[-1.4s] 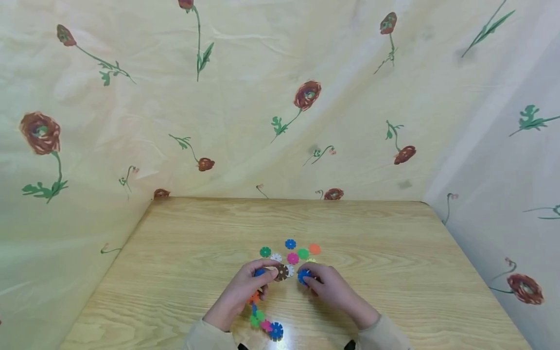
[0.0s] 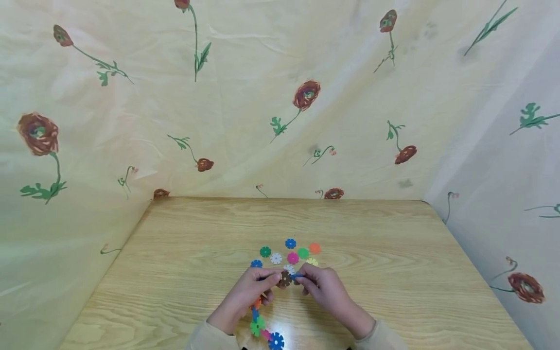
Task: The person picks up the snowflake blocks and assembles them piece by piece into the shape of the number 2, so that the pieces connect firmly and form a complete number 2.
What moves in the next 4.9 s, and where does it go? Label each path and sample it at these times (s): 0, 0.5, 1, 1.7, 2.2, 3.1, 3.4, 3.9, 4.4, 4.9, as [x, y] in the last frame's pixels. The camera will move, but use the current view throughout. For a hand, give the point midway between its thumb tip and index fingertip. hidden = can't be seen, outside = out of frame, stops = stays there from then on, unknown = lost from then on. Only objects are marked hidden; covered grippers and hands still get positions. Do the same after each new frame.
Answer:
yellow snowflake block: [312, 262] [312, 262] [312, 262] [317, 271] [317, 267] [310, 274] [308, 276] [305, 278] [304, 281] [303, 283]
right hand: [306, 282] [304, 283] [323, 265] [325, 272] [321, 270] [315, 272] [313, 273] [311, 274] [310, 277] [309, 279]

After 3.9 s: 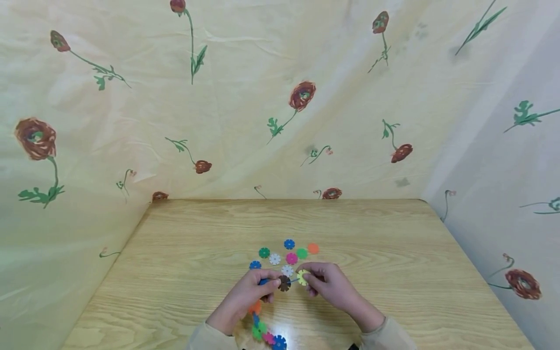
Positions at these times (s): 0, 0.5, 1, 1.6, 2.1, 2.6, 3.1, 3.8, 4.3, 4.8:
multicolored snowflake block chain: [259, 307] [258, 309] [258, 310] [256, 307] [256, 307] [250, 312] [243, 305] [245, 308] [246, 312] [247, 316]
yellow snowflake block: [303, 277] [302, 280] [301, 282] [299, 280] [299, 278] [291, 281] [279, 267] [281, 269] [282, 273] [287, 278]
white snowflake block: [288, 270] [288, 270] [288, 270] [288, 270] [288, 270] [288, 270] [288, 271] [296, 279] [299, 272] [300, 276]
left hand: [292, 280] [292, 282] [291, 281] [290, 278] [292, 278] [298, 282] [284, 271] [286, 273] [287, 275] [292, 282]
right hand: [309, 274] [308, 277] [307, 279] [306, 276] [306, 275] [298, 276] [300, 270] [304, 283] [306, 277] [307, 277]

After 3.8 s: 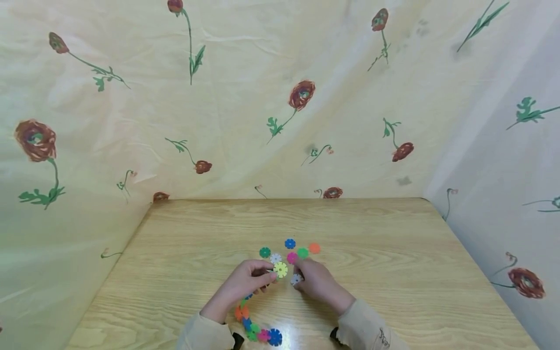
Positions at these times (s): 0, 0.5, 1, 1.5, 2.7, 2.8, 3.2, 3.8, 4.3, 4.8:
yellow snowflake block: [281, 269] [283, 273] [287, 278] [288, 282] [287, 282] stops
left hand: [286, 273] [288, 274] [292, 282] [293, 287] [292, 287] [292, 287] [292, 288] [293, 287] [290, 284] [288, 287]
right hand: [304, 283] [307, 277] [308, 277] [306, 281] [304, 281] [304, 282] [303, 282] [303, 282] [304, 278] [291, 277]

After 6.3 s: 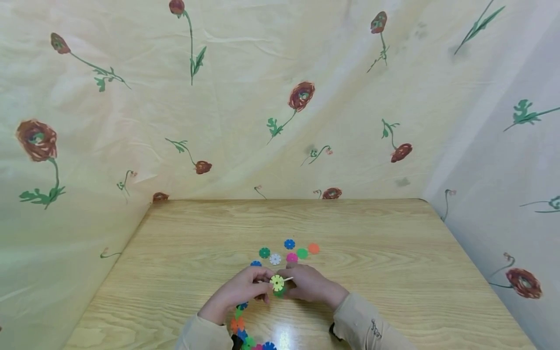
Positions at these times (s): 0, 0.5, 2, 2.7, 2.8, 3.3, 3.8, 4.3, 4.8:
multicolored snowflake block chain: [242, 315] [241, 315] [242, 318] [242, 321] [242, 321] [239, 320] [238, 326] [243, 338] [249, 332]
white snowflake block: [288, 279] [287, 278] [287, 280] [289, 282] [289, 282] [285, 277] [287, 285] [295, 294] [293, 294]
light green snowflake block: [280, 292] [286, 290] [298, 276] [297, 279] [296, 279] [294, 274] [296, 281] [304, 290] [301, 294]
left hand: [285, 285] [287, 283] [288, 286] [290, 288] [290, 288] [291, 281] [294, 287] [301, 295] [302, 296]
right hand: [287, 288] [294, 291] [304, 272] [303, 275] [302, 275] [313, 261] [321, 255] [320, 253] [308, 288]

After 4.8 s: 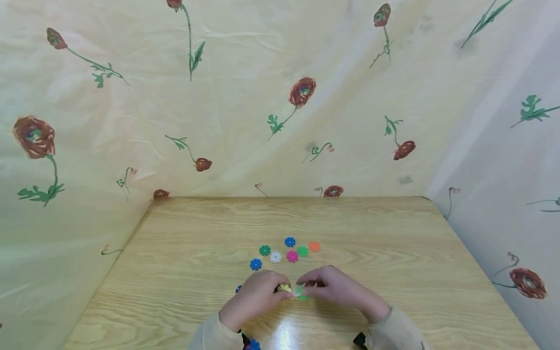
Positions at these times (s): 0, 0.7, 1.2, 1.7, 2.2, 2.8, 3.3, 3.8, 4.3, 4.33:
multicolored snowflake block chain: [248, 331] [250, 264] [252, 258] [250, 255] [240, 251] [238, 252] [238, 252] [240, 253] stops
blue snowflake block: hidden hidden [276, 267] [272, 268] [259, 262] [258, 263] [257, 262] [260, 264] [265, 266] [265, 266]
yellow snowflake block: [285, 288] [291, 282] [285, 273] [280, 274] [268, 267] [267, 268] [267, 267] [270, 267] [274, 270] [274, 270]
white snowflake block: [293, 293] [295, 287] [292, 280] [286, 280] [274, 273] [273, 274] [273, 273] [276, 273] stops
light green snowflake block: [301, 293] [300, 291] [299, 285] [292, 286] [283, 280] [281, 280] [282, 278] [284, 277] stops
orange snowflake block: [314, 247] [314, 247] [314, 247] [314, 247] [315, 249] [316, 256] [319, 266] [308, 272] [301, 273] [300, 273]
left hand: [302, 295] [298, 287] [301, 284] [299, 280] [286, 277] [285, 278] [286, 276] [291, 280] [295, 283] [295, 283]
right hand: [308, 287] [310, 290] [308, 285] [301, 287] [320, 255] [325, 257] [328, 271] [315, 270] [308, 269] [307, 269]

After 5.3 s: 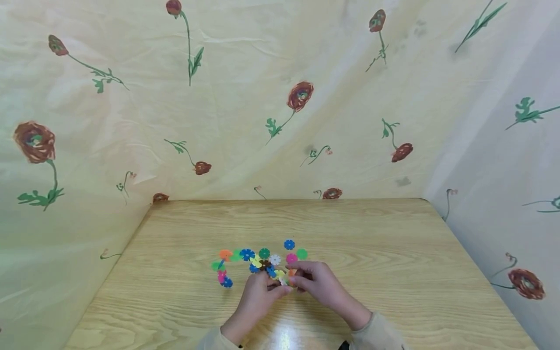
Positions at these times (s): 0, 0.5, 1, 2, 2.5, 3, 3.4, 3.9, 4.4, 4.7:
orange snowflake block: [293, 273] [290, 274] [286, 277] [285, 286] [281, 284] [283, 282] [281, 282] [284, 281] [286, 282] [286, 285]
blue snowflake block: [254, 269] [254, 269] [254, 269] [271, 273] [280, 275] [290, 282] [297, 277] [296, 275] stops
left hand: [299, 288] [297, 285] [290, 289] [291, 297] [288, 296] [288, 293] [288, 290] [290, 291] stops
right hand: [296, 274] [294, 274] [295, 266] [274, 282] [293, 283] [297, 283] [304, 283] [303, 272] stops

